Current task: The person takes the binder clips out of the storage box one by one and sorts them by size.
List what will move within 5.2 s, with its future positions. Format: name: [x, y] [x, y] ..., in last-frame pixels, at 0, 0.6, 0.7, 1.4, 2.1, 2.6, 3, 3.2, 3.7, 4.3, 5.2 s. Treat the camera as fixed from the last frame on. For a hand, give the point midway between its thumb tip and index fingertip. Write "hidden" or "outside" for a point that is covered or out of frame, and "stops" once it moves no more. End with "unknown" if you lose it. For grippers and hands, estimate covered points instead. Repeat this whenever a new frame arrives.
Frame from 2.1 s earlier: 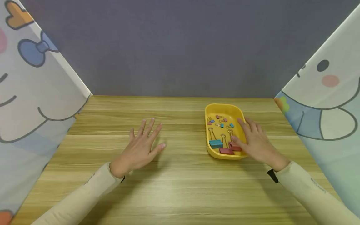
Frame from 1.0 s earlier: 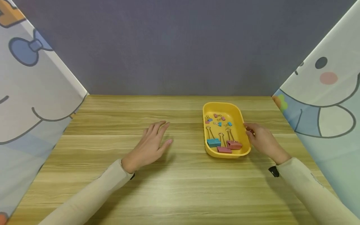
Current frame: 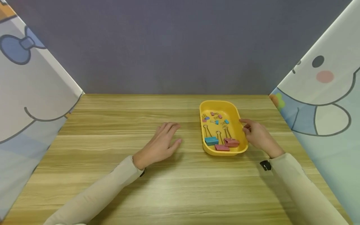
large blue binder clip: [211, 140] [211, 140] [211, 140] [211, 140] [211, 140] [215, 139] [215, 139] [217, 138] [220, 133] [212, 125] [181, 117]
left hand: [181, 134] [192, 134] [195, 133] [214, 135] [212, 141] [211, 141] [212, 140] [216, 138] [219, 135] [210, 125] [179, 116]

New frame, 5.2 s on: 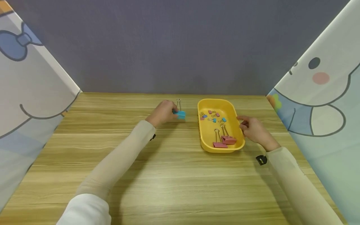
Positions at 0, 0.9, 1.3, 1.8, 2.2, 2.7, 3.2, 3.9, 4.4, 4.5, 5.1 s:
large blue binder clip: [180, 114] [171, 116] stops
left hand: [177, 115] [167, 116] [166, 116] [171, 110] [178, 110] [189, 110] [201, 113] [219, 127] [228, 136] [230, 137] [228, 140]

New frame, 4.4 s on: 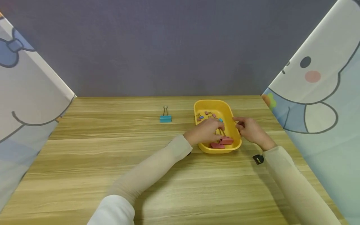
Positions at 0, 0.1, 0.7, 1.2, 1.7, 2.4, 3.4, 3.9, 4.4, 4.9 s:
large pink binder clip: [226, 141] [226, 141] [226, 141] [226, 140] [227, 140] [222, 130] [210, 119] [194, 115] [167, 113] [153, 116]
left hand: [225, 137] [227, 137] [225, 140] [225, 142] [226, 142] [222, 132] [207, 121] [191, 117] [163, 115] [147, 119]

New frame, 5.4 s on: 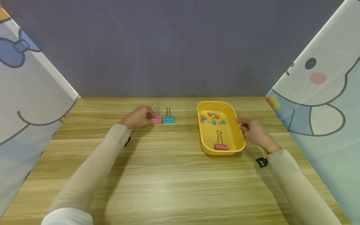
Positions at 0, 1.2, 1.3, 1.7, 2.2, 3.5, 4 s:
left hand: [151, 120] [155, 116] [156, 114] [162, 112] [174, 114] [213, 128] [221, 135]

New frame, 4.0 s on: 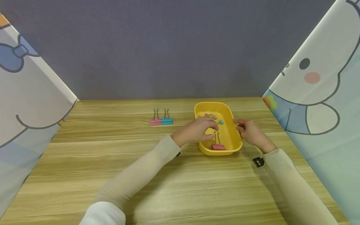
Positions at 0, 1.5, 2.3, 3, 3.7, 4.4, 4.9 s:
large pink binder clip: [219, 147] [219, 147] [221, 147] [222, 143] [217, 129] [200, 121] [187, 120]
left hand: [217, 135] [221, 149] [221, 150] [220, 145] [215, 131] [198, 123] [184, 123]

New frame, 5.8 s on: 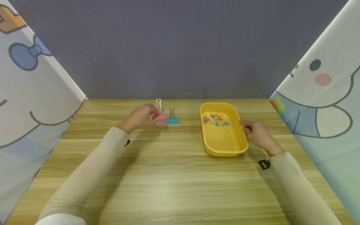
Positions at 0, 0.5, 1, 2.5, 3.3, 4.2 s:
large pink binder clip: [160, 116] [147, 117] [148, 120] [152, 121] [152, 118] [152, 118]
left hand: [155, 121] [142, 120] [143, 122] [147, 120] [163, 110] [190, 112]

